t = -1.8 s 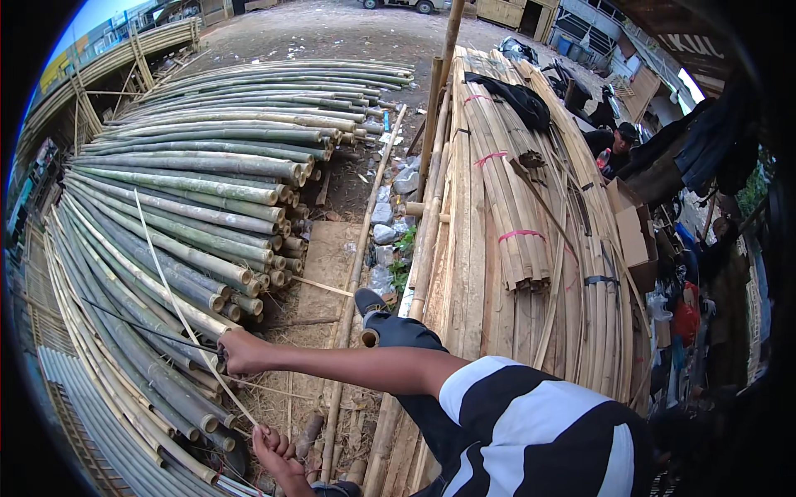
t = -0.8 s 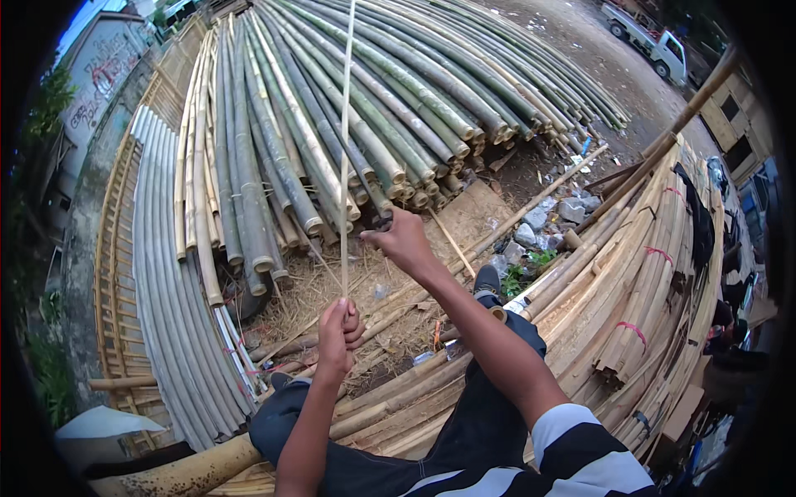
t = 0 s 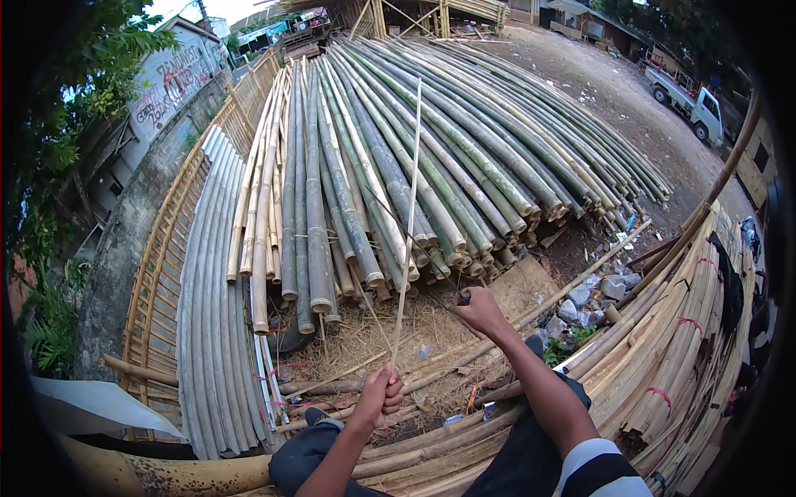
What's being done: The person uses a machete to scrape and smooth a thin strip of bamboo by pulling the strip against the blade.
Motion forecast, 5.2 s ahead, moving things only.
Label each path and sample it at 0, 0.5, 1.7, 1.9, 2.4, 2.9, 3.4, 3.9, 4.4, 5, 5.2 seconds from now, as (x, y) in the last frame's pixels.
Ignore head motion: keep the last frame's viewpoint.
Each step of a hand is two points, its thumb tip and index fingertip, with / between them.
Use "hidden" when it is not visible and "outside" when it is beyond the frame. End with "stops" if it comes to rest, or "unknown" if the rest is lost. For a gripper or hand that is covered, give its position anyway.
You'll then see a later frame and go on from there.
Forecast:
long dark machete: (450, 273) (479, 256) (376, 292) (468, 238) (405, 268) (380, 308) (461, 230) (449, 266) (370, 300) (404, 253) (356, 322)
thin pale bamboo strip: (410, 230) (433, 254) (420, 254) (451, 264) (418, 248) (417, 253) (431, 231) (439, 217) (412, 253) (438, 239) (432, 239)
left hand: (387, 364)/(390, 383) (401, 374)/(402, 393) (400, 365)/(402, 385) (413, 381)/(412, 400) (399, 367)/(402, 387) (408, 365)/(411, 385) (402, 364)/(408, 385) (406, 357)/(411, 373) (402, 371)/(405, 387) (401, 363)/(402, 372) (393, 363)/(388, 369)
right hand: (457, 307)/(467, 306) (482, 296)/(488, 304) (439, 331)/(443, 328) (476, 294)/(481, 301) (455, 313)/(461, 314) (437, 330)/(443, 324) (453, 288)/(456, 288) (438, 296)/(448, 299) (429, 325)/(434, 320) (439, 309)/(449, 305) (425, 336)/(432, 326)

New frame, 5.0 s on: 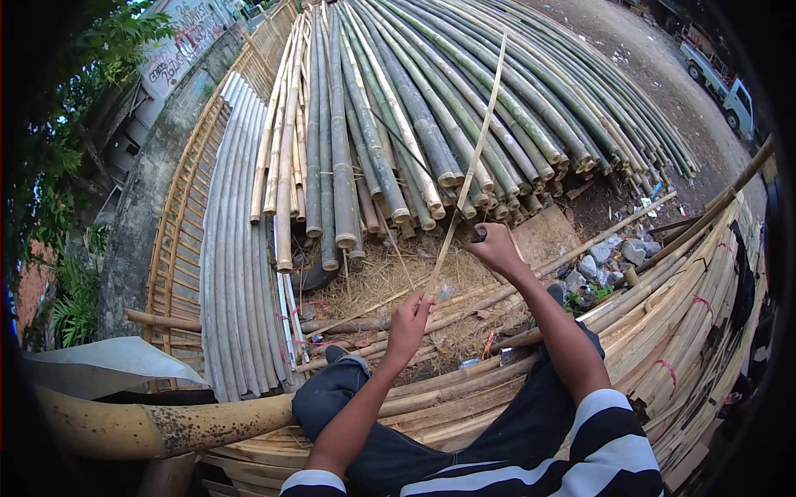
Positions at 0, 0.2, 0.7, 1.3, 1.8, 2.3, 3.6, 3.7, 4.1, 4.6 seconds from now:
long dark machete: (435, 186) (385, 256) (502, 202) (534, 182) (494, 173) (444, 163) (373, 279) (384, 262) (378, 279) (432, 212)
thin pale bamboo strip: (470, 174) (464, 173) (445, 162) (443, 171) (489, 193) (475, 170) (446, 170) (443, 175) (426, 215) (449, 194)
left hand: (428, 298)/(428, 308) (420, 298)/(415, 304) (412, 290)/(413, 304) (412, 302)/(415, 322) (449, 315)/(445, 335) (432, 289)/(433, 312) (422, 295)/(425, 319) (421, 297)/(421, 321) (413, 300)/(419, 321) (426, 295)/(426, 318)
right hand: (468, 245)/(478, 241) (452, 271)/(459, 263) (500, 230)/(506, 236) (520, 226)/(525, 235) (475, 222)/(476, 221) (463, 232)/(476, 230) (425, 293)/(447, 281) (435, 279)/(458, 269) (424, 295)/(452, 291) (467, 246)/(489, 263)

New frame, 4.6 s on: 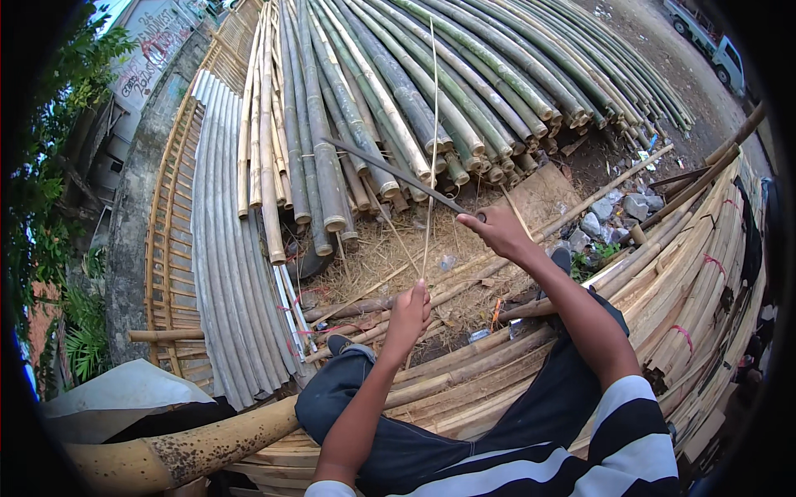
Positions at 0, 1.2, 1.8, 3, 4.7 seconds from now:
long dark machete: (417, 184) (461, 152) (373, 237) (365, 267) (481, 142)
thin pale bamboo strip: (433, 162) (455, 175) (434, 157) (431, 185) (461, 191)
left hand: (419, 278)/(422, 304) (424, 295)/(423, 309) (416, 271)/(417, 287) (417, 288)/(421, 309) (428, 290)/(432, 312)
right hand: (459, 218)/(486, 234) (478, 181)/(503, 210) (430, 256)/(458, 251) (416, 278)/(453, 276) (473, 190)/(484, 214)

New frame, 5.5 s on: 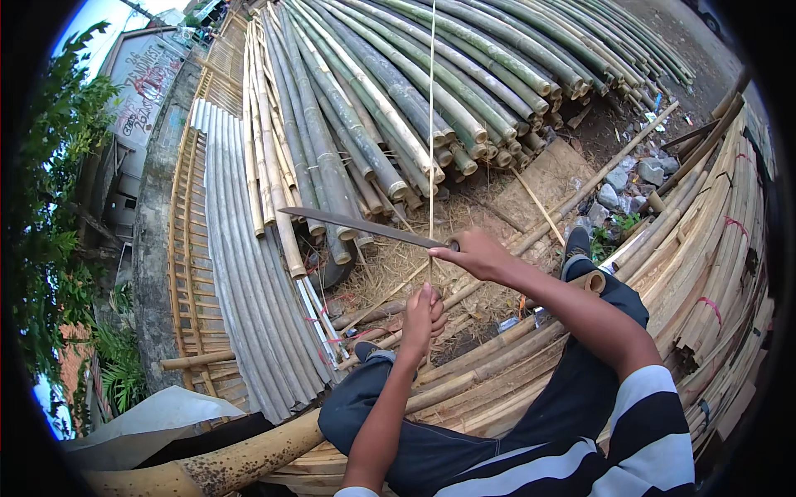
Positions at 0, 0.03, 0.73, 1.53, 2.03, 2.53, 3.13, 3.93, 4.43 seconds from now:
long dark machete: (386, 232) (376, 245) (381, 227) (521, 117) (451, 165) (373, 243) (452, 167) (378, 269) (365, 274)
thin pale bamboo strip: (432, 168) (427, 166) (435, 156) (484, 224) (442, 202) (402, 231) (424, 244) (416, 275) (398, 227)
left hand: (424, 278)/(431, 300) (423, 280)/(431, 301) (427, 287)/(434, 310) (460, 379)/(459, 398) (433, 297)/(447, 310) (404, 266)/(408, 291) (415, 296)/(419, 323) (412, 296)/(415, 320) (403, 293)/(409, 319)
right hand: (431, 254)/(463, 258) (429, 263)/(461, 262) (439, 236)/(470, 238) (491, 163)/(482, 170) (448, 208)/(463, 204) (424, 259)/(459, 254) (463, 187)/(479, 220) (426, 262)/(459, 254) (421, 267)/(451, 257)

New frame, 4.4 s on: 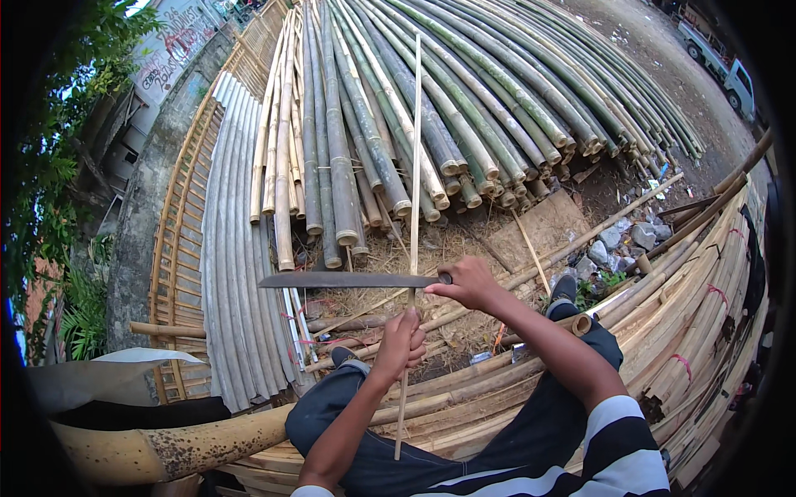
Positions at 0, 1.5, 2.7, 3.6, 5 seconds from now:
long dark machete: (371, 281) (471, 199) (400, 217) (437, 210) (376, 286)
thin pale bamboo strip: (414, 242) (434, 253) (414, 269) (413, 272) (404, 274)
right hand: (428, 284)/(453, 281) (478, 217)/(489, 247) (444, 254)/(464, 271) (453, 239)/(472, 262) (420, 301)/(451, 291)

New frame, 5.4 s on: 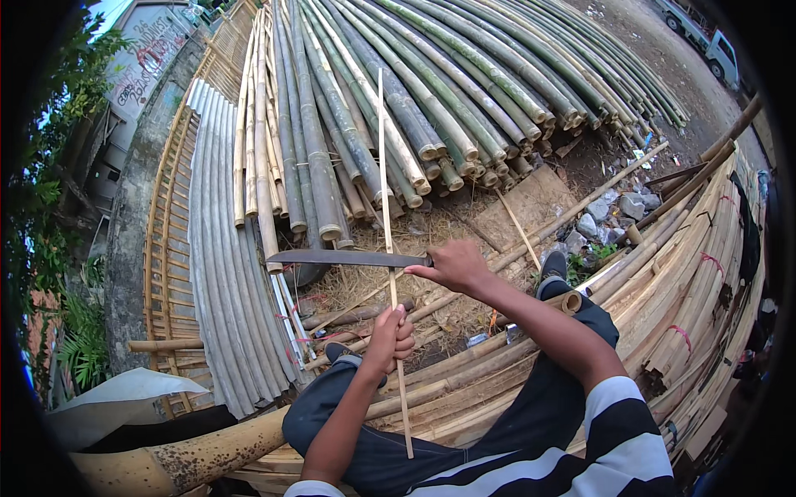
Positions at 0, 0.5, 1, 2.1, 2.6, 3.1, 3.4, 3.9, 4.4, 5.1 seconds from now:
long dark machete: (367, 258) (360, 278) (367, 260) (407, 195) (353, 294) (359, 288) (459, 191) (361, 244) (378, 243) (396, 222)
thin pale bamboo strip: (391, 261) (399, 270) (395, 275) (385, 253) (393, 261) (385, 279) (389, 259) (386, 257) (404, 278) (395, 267)
left hand: (399, 305)/(399, 320) (405, 311)/(404, 325) (400, 305)/(400, 320) (395, 310)/(395, 329) (391, 308)/(391, 329) (386, 304)/(382, 325) (385, 307)/(385, 329) (388, 297)/(394, 316) (399, 307)/(395, 332) (388, 301)/(388, 328)
right hand: (408, 275)/(442, 266) (421, 284)/(436, 269) (435, 275)/(440, 263) (454, 241)/(462, 242) (429, 289)/(431, 283) (438, 289)/(442, 283) (468, 229)/(475, 234) (427, 276)/(436, 269) (441, 272)/(449, 269) (447, 273)/(455, 271)

